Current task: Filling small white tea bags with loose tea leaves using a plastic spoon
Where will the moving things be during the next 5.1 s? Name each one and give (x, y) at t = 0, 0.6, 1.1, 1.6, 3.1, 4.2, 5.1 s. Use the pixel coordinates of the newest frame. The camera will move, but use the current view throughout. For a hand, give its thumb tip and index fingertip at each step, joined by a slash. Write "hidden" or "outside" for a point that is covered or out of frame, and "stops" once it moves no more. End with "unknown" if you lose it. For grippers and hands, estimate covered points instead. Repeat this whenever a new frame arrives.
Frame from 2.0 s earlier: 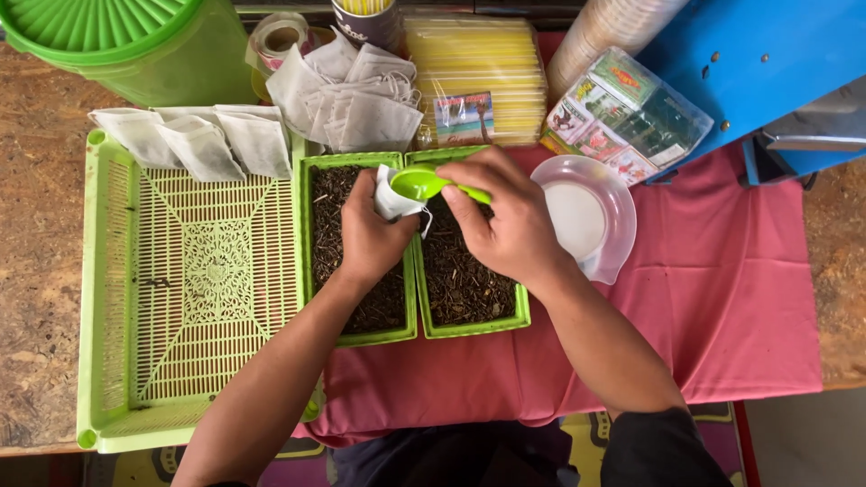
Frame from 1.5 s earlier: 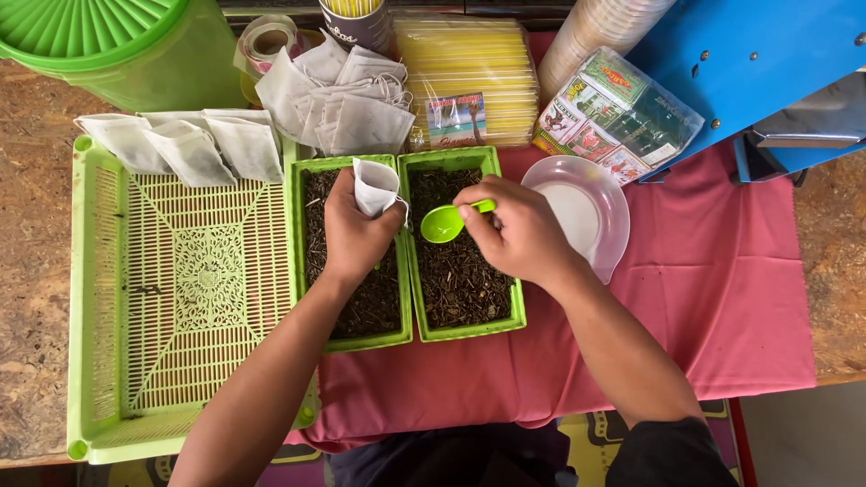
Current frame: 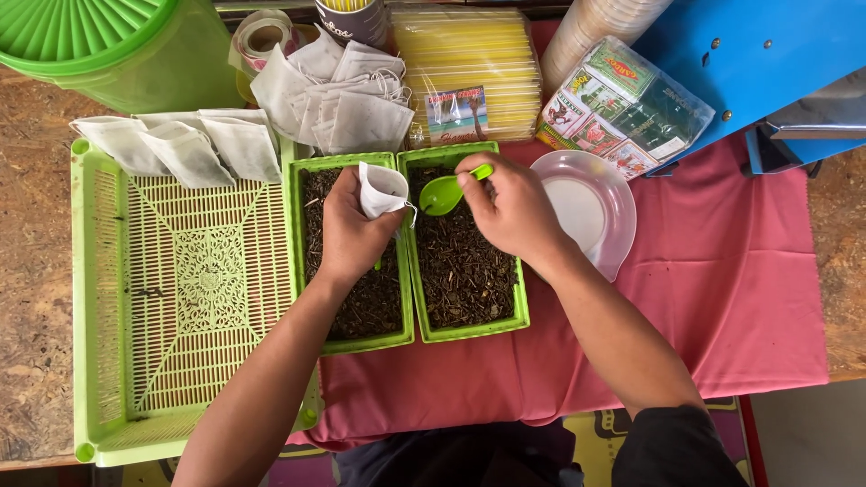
green plastic spoon: (451, 189) (448, 172) (480, 176) (486, 186) (487, 202) (472, 173) (470, 173)
right hand: (464, 172)/(457, 173) (456, 155)/(455, 159) (489, 179)/(477, 165) (495, 189)/(482, 181) (500, 195)/(481, 186) (477, 165)/(473, 166) (473, 167)/(469, 168)

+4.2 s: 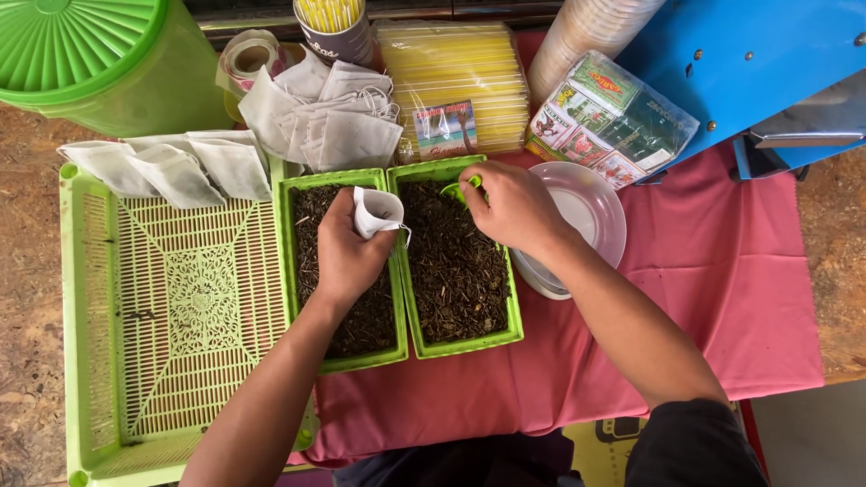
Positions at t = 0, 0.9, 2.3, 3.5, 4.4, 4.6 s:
white drawstring tea bag: (377, 212) (380, 214) (382, 215) (382, 208) (395, 209) (395, 212)
green plastic spoon: (461, 188) (460, 187) (472, 178) (494, 163) (494, 170) (489, 173)
left hand: (390, 224)/(378, 205) (389, 224)/(380, 206) (389, 224)/(380, 204) (396, 217)/(389, 205) (405, 219)/(399, 210) (404, 223)/(398, 203)
right hand: (466, 180)/(462, 181) (462, 182)/(458, 182) (475, 169)/(466, 172) (511, 146)/(500, 151) stops

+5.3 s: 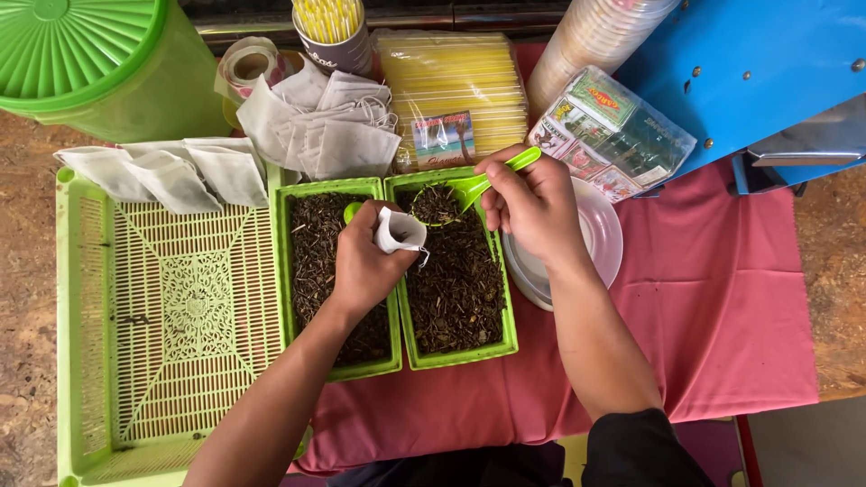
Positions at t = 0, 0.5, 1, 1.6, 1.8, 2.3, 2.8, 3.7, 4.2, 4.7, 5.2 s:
green plastic spoon: (468, 191) (445, 199) (436, 190) (420, 181) (416, 183) (423, 190) (409, 193) (402, 195) (413, 191) (417, 192) (412, 200)
right hand: (490, 167)/(477, 169) (464, 186)/(453, 186) (452, 193)/(442, 191) (453, 176)/(441, 176) (445, 181)/(438, 183) (457, 180)/(448, 184) (438, 195)/(429, 195) (445, 190)/(434, 193) (451, 189)/(441, 189) (452, 192)/(440, 190) (441, 202)/(427, 197)

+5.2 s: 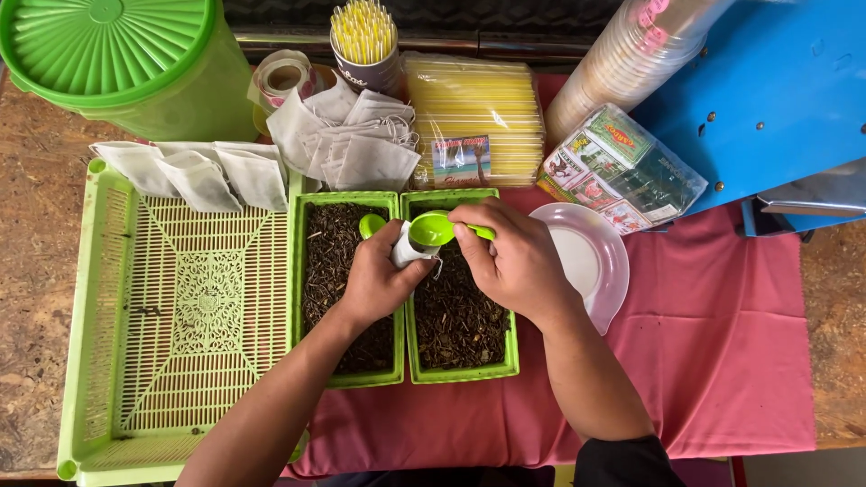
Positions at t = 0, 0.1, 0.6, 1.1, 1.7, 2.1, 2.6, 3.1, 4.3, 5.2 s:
white drawstring tea bag: (410, 248) (410, 247) (416, 245) (414, 243) (416, 247) (432, 243) (430, 241) (435, 242) (436, 239) (445, 245)
green plastic spoon: (447, 230) (446, 231) (478, 229) (482, 217) (502, 202) stops
left hand: (429, 259)/(417, 242) (428, 260)/(416, 244) (428, 260)/(418, 241) (425, 257)/(416, 238) (438, 269)/(417, 237) (450, 276)/(443, 256) (445, 260)/(443, 247) (444, 269)/(436, 234) (444, 265)/(434, 257) (443, 264)/(447, 244)
right hand: (459, 223)/(446, 217) (460, 224)/(447, 219) (486, 210)/(480, 208) (492, 197)/(507, 172) (441, 247)/(430, 242) (461, 236)/(454, 233) (461, 246)/(464, 183) (461, 238)/(447, 225) (453, 239)/(453, 235) (463, 229)/(460, 228)

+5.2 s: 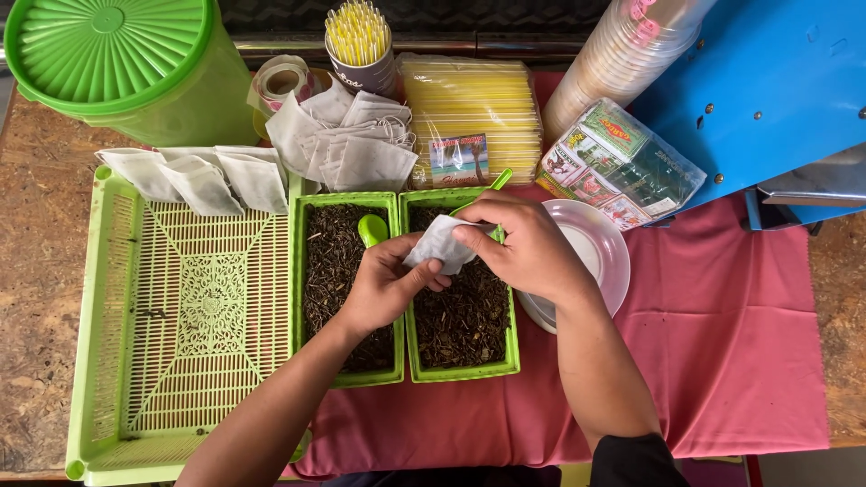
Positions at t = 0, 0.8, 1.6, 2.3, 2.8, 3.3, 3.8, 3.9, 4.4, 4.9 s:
white drawstring tea bag: (441, 245) (436, 236) (430, 239) (428, 244) (424, 236) (414, 252) (428, 240) (433, 230) (470, 242) (568, 252)
left hand: (440, 264)/(445, 244) (447, 268)/(439, 257) (426, 251)/(422, 253) (414, 246)/(413, 254) (420, 249)/(415, 254) (403, 256)/(430, 254) (395, 238)/(439, 228) (434, 276)/(436, 238) (486, 266)/(479, 256) (571, 276)/(562, 261)
right hand: (457, 228)/(455, 228) (448, 260)/(444, 240) (444, 247)/(449, 239) (438, 252)/(445, 250) (437, 240)/(441, 244) (441, 247)/(426, 203) (441, 240)/(454, 235) (449, 237)/(464, 233) (504, 250)/(502, 238) (647, 280)/(651, 278)

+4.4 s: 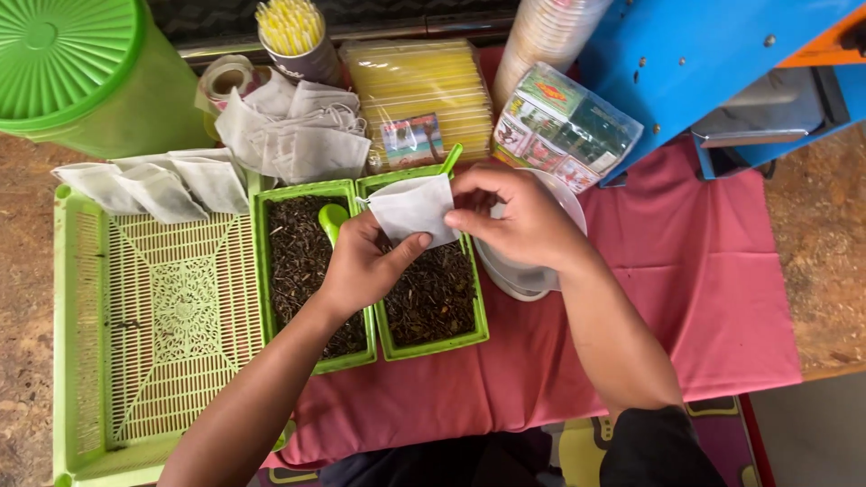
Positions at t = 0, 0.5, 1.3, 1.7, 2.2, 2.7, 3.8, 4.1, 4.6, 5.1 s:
white drawstring tea bag: (414, 211) (515, 213) (526, 217) (523, 213) (516, 204) (516, 199) (515, 191) (515, 191) (497, 184) (497, 184)
left hand: (432, 232)/(425, 224) (520, 236)/(511, 223) (526, 241)/(515, 225) (521, 237)/(516, 218) (516, 230)/(512, 209) (518, 223)/(508, 210) (498, 203)/(490, 192) (502, 205)/(493, 195) (490, 211)/(480, 154) (400, 243)/(410, 231)
right hand: (446, 215)/(443, 204) (599, 234)/(602, 231) (543, 302)/(542, 292) (543, 307)/(542, 293) (541, 316)/(537, 291) (559, 245)/(574, 208) (530, 193)/(537, 198) (531, 194)/(539, 199) (531, 197)/(534, 170) (398, 252)/(386, 243)

